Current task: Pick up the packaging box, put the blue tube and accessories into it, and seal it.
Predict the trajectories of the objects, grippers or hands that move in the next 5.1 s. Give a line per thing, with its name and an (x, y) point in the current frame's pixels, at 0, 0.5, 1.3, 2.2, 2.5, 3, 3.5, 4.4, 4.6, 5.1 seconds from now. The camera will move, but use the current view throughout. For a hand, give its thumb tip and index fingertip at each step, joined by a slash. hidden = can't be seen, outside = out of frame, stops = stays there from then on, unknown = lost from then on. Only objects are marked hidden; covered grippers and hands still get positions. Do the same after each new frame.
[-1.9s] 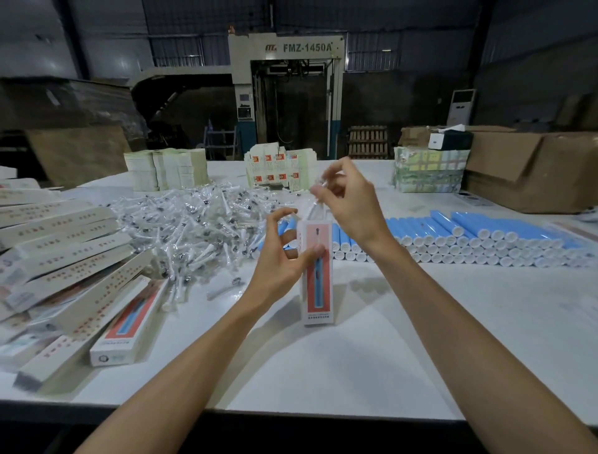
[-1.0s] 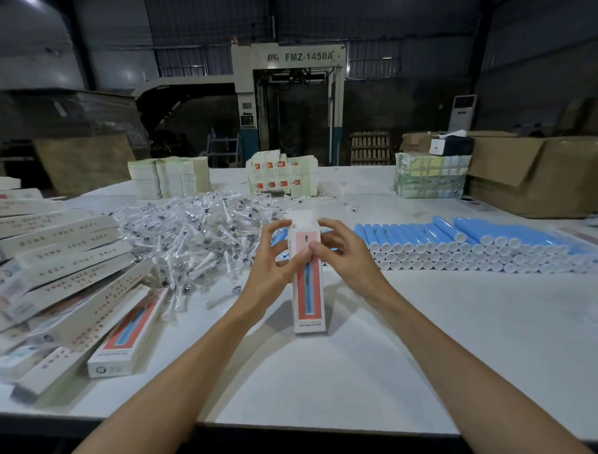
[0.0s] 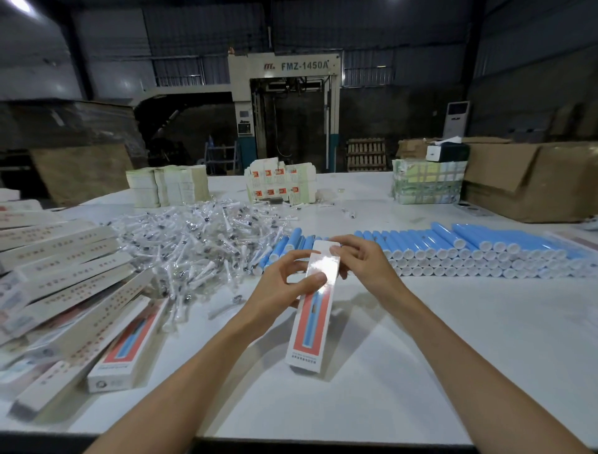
white and pink toothbrush box: (313, 311) (311, 311) (311, 310) (309, 312) (308, 312) (308, 281) (379, 280) outside outside hidden
left hand: (322, 267)/(314, 248) (323, 267)/(309, 252) (324, 271)/(313, 239) (321, 269)/(316, 247) (320, 270)/(314, 254) (292, 254)/(276, 247) (316, 273)/(306, 268) (316, 290)/(327, 280) (315, 289)/(325, 281) (288, 290)/(293, 284)
right hand: (333, 247)/(326, 243) (336, 233)/(323, 244) (329, 251)/(326, 251) (324, 254)/(323, 256) (321, 255)/(320, 257) (315, 257)/(311, 263) (376, 296)/(380, 261) outside (540, 287)/(534, 280) (305, 284)/(305, 294)

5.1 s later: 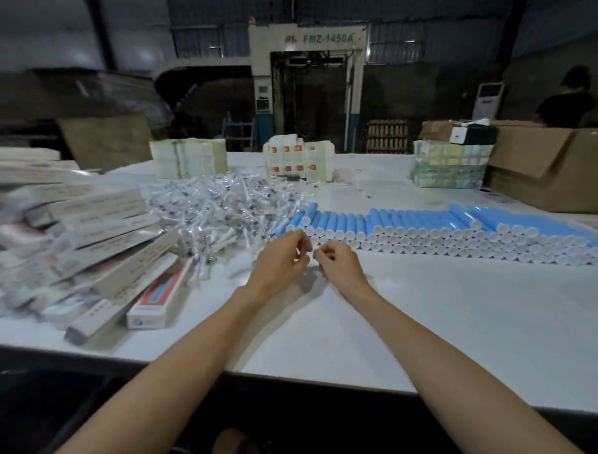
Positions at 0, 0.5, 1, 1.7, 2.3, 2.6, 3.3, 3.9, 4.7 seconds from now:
white and pink toothbrush box: (134, 263) (128, 273) (161, 220) (280, 227) (256, 235) (262, 232) (333, 251) (341, 256) (273, 212)
blue tube: (309, 213) (309, 213) (309, 213) (309, 213) (294, 220) (295, 221) (403, 187) (376, 194) hidden
left hand: (302, 257)/(308, 252) (170, 238)/(148, 236) (178, 212)/(165, 220) (293, 213)/(291, 217) (260, 219)/(258, 222) (271, 219)/(268, 221) (346, 236)/(337, 219) (357, 240)/(353, 215) (283, 201)/(274, 186)
right hand: (319, 253)/(318, 262) (313, 258)/(311, 267) (310, 259)/(310, 268) (318, 255)/(316, 262) (300, 200)/(309, 202) (305, 210)/(308, 207) (394, 191)/(396, 189) (369, 186)/(363, 202) (338, 219)/(330, 214)

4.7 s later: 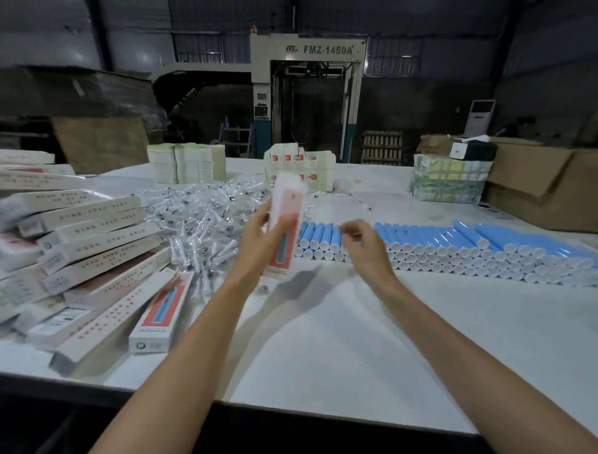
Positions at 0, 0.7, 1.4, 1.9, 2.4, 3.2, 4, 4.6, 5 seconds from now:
white and pink toothbrush box: (284, 227) (234, 212) (342, 265) (360, 280) (356, 277) (356, 279) (351, 297) stops
wrapped brush head: (248, 284) (246, 283) (403, 212) (384, 210) hidden hidden hidden hidden hidden
left hand: (293, 215)/(283, 199) (235, 195)/(222, 185) (357, 245)/(340, 232) (373, 258)/(354, 224) (370, 255)/(345, 215) (351, 250)/(340, 222) (357, 257)/(352, 233) (357, 258)/(344, 233) (359, 258)/(345, 225)
right hand: (348, 235)/(340, 229) (263, 287)/(248, 277) (403, 207)/(409, 197) (384, 203)/(390, 191) (362, 215)/(363, 226) (355, 235)/(354, 225) (365, 232)/(362, 233) (360, 227)/(355, 235) (362, 232)/(354, 234)

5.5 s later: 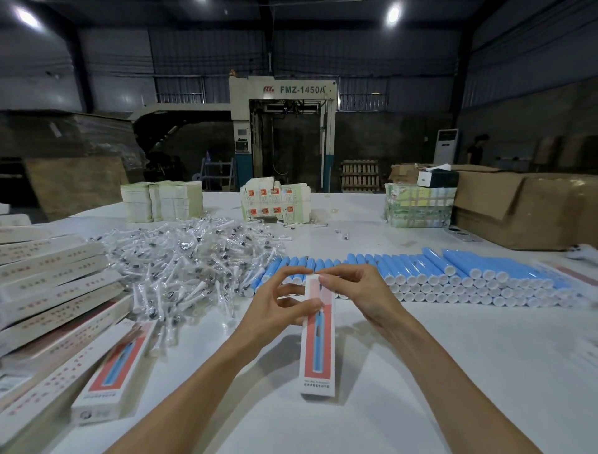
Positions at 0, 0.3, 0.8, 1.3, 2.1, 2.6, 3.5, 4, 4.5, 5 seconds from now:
white and pink toothbrush box: (319, 335) (319, 335) (310, 311) (345, 309) outside outside hidden hidden hidden hidden
white and pink toothbrush box: (64, 379) (64, 379) (64, 379) (64, 379) (64, 379) (64, 379) (64, 379) (28, 408) (73, 348) (264, 296)
left hand: (319, 296)/(307, 269) (318, 295)/(309, 270) (303, 288)/(285, 271) (322, 306)/(317, 286) (318, 326)/(334, 318) (318, 326)/(332, 321) (284, 329)/(294, 326) (122, 315)/(79, 320) (128, 295)/(97, 315) (250, 260)/(258, 265)
right hand: (321, 276)/(316, 275) (321, 277)/(316, 277) (300, 309)/(313, 278) (343, 323)/(345, 292) outside outside (298, 301)/(306, 319) (293, 311)/(297, 326) stops

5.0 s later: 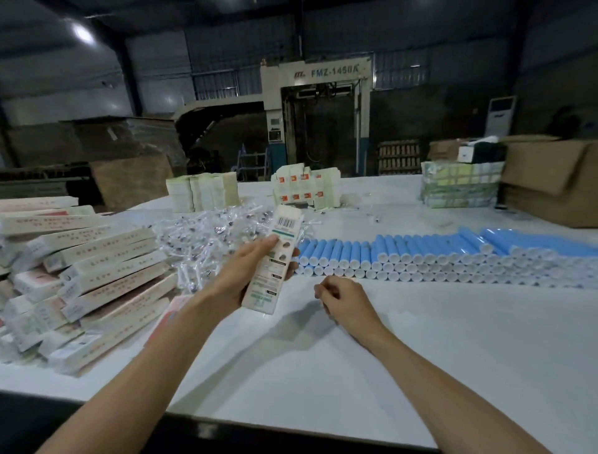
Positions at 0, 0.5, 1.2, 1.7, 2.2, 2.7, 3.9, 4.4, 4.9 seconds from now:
white and pink toothbrush box: (273, 260) (290, 270) (299, 271) (319, 294) (319, 297) (297, 286) (310, 283) (322, 293) (316, 289)
blue tube: (380, 248) (381, 244) (370, 233) (369, 198) (356, 221) hidden hidden hidden hidden
wrapped brush head: hidden hidden hidden hidden hidden hidden (379, 222) (342, 223) hidden
left hand: (274, 239)/(283, 244) (289, 252)/(298, 255) (296, 253)/(306, 260) (324, 273)/(330, 269) (327, 272)/(333, 267) (306, 258)/(316, 263) (316, 261)/(322, 259) (329, 270)/(336, 266) (321, 266)/(326, 263)
right hand: (317, 287)/(318, 299) (374, 237)/(378, 240) (375, 234)/(376, 242) (366, 194)/(369, 194) (349, 222)/(351, 232) (325, 233)/(321, 241) (373, 232)/(386, 203) (341, 217)/(351, 210) (327, 232)/(326, 236)

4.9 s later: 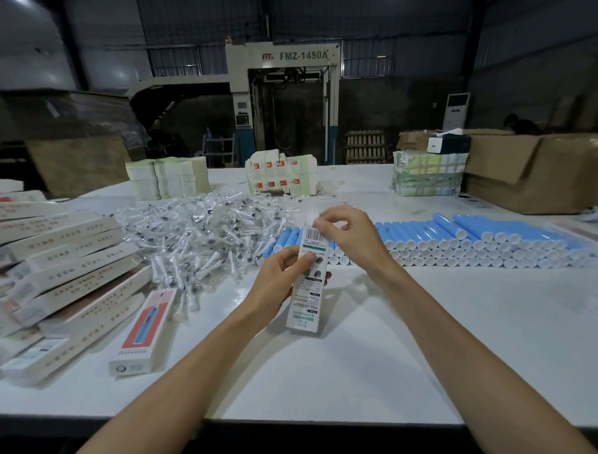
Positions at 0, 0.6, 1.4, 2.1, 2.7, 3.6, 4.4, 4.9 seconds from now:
white and pink toothbrush box: (309, 278) (314, 281) (320, 301) (319, 304) (318, 306) (324, 315) (318, 295) (324, 288)
left hand: (313, 254)/(316, 251) (317, 252)/(296, 218) (325, 267)/(318, 240) (327, 270)/(318, 241) (326, 270)/(316, 243) (329, 284)/(323, 249) (326, 266)/(317, 234) (329, 263)/(312, 229)
right hand: (318, 219)/(317, 223) (317, 243)/(317, 226) (338, 234)/(334, 226) (335, 234)/(329, 241) (331, 240)/(324, 243) (326, 255)/(320, 259) (332, 237)/(321, 236) (326, 240)/(317, 226)

